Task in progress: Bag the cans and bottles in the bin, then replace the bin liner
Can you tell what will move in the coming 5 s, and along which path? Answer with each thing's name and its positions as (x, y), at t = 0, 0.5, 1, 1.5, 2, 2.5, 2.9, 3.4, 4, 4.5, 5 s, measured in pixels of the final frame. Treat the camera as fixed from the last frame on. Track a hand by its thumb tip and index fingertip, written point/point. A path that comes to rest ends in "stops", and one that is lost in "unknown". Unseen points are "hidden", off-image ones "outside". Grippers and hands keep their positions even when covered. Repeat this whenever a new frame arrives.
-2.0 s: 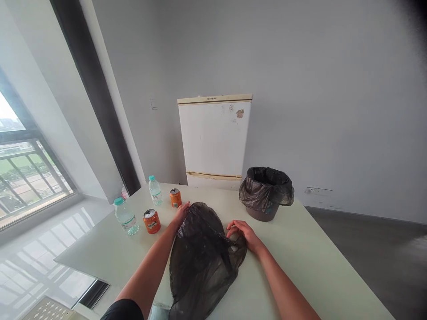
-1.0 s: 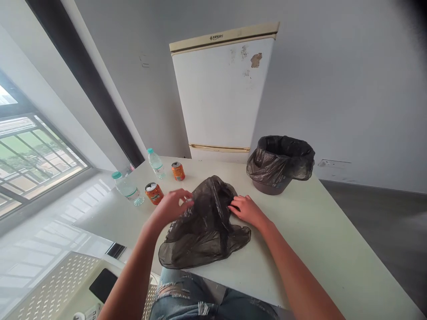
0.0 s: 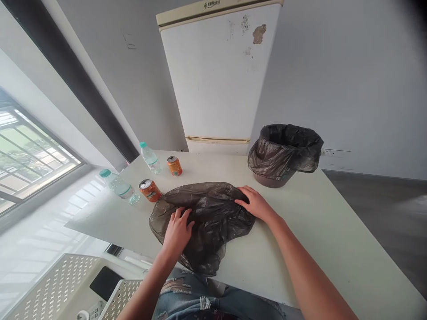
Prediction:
loose black plastic bag: (204, 220) (207, 218) (205, 217) (205, 217) (208, 220) (202, 218) (216, 215) (226, 217) (218, 222) (218, 236) (214, 230)
left hand: (191, 220)/(192, 209) (195, 227)/(192, 211) (170, 224)/(183, 215) (180, 216)/(183, 203) (212, 204)/(210, 190) (175, 206)/(171, 197) (199, 224)/(202, 207) (190, 200)/(196, 191) (214, 282)/(222, 245) (194, 278)/(212, 272) (191, 272)/(204, 256)
right hand: (236, 198)/(234, 191) (236, 200)/(230, 189) (232, 215)/(225, 195) (227, 201)/(224, 191) (223, 206)/(219, 193) (224, 205)/(222, 192) (238, 206)/(242, 195) (246, 241)/(258, 220) (230, 266)/(237, 243) (258, 289)/(224, 264) (251, 265)/(238, 261)

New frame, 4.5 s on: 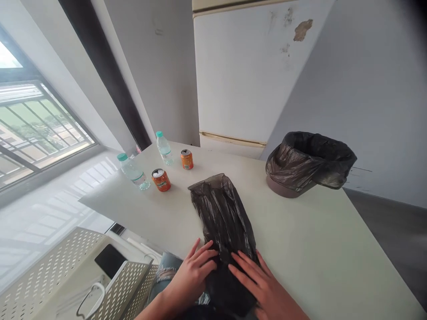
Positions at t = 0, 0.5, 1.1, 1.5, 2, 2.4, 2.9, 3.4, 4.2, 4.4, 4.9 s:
loose black plastic bag: (224, 236) (223, 230) (219, 231) (217, 224) (214, 219) (214, 218) (218, 222) (228, 227) (231, 235) (230, 232) (231, 226)
left hand: (196, 273)/(215, 270) (195, 266)/(210, 254) (195, 225)/(199, 222) (193, 211)/(191, 201) (198, 214)/(200, 201) (193, 212)/(193, 202) (196, 228)/(199, 226) (195, 240)/(217, 224) (209, 226)/(213, 224) (210, 223)/(210, 211) (212, 232)/(217, 230)
right hand: (261, 295)/(229, 264) (259, 271)/(245, 264) (231, 209)/(235, 218) (225, 198)/(227, 201) (223, 222)/(216, 205) (233, 211)/(223, 198) (232, 243)/(218, 227) (255, 235)/(241, 234) (252, 235)/(247, 232) (251, 234)/(249, 223) (246, 245)/(238, 237)

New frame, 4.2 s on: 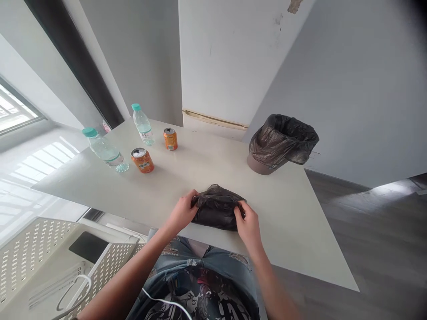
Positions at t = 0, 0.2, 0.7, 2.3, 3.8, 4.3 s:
loose black plastic bag: (218, 208) (216, 206) (217, 201) (233, 196) (209, 203) (208, 203)
left hand: (197, 202)/(200, 201) (197, 200)/(198, 189) (200, 208)/(204, 205) (215, 195)/(224, 195) (201, 200)/(205, 201) (200, 197)/(205, 196)
right hand: (236, 206)/(231, 204) (234, 206)/(233, 197) (230, 215)/(223, 209) unknown

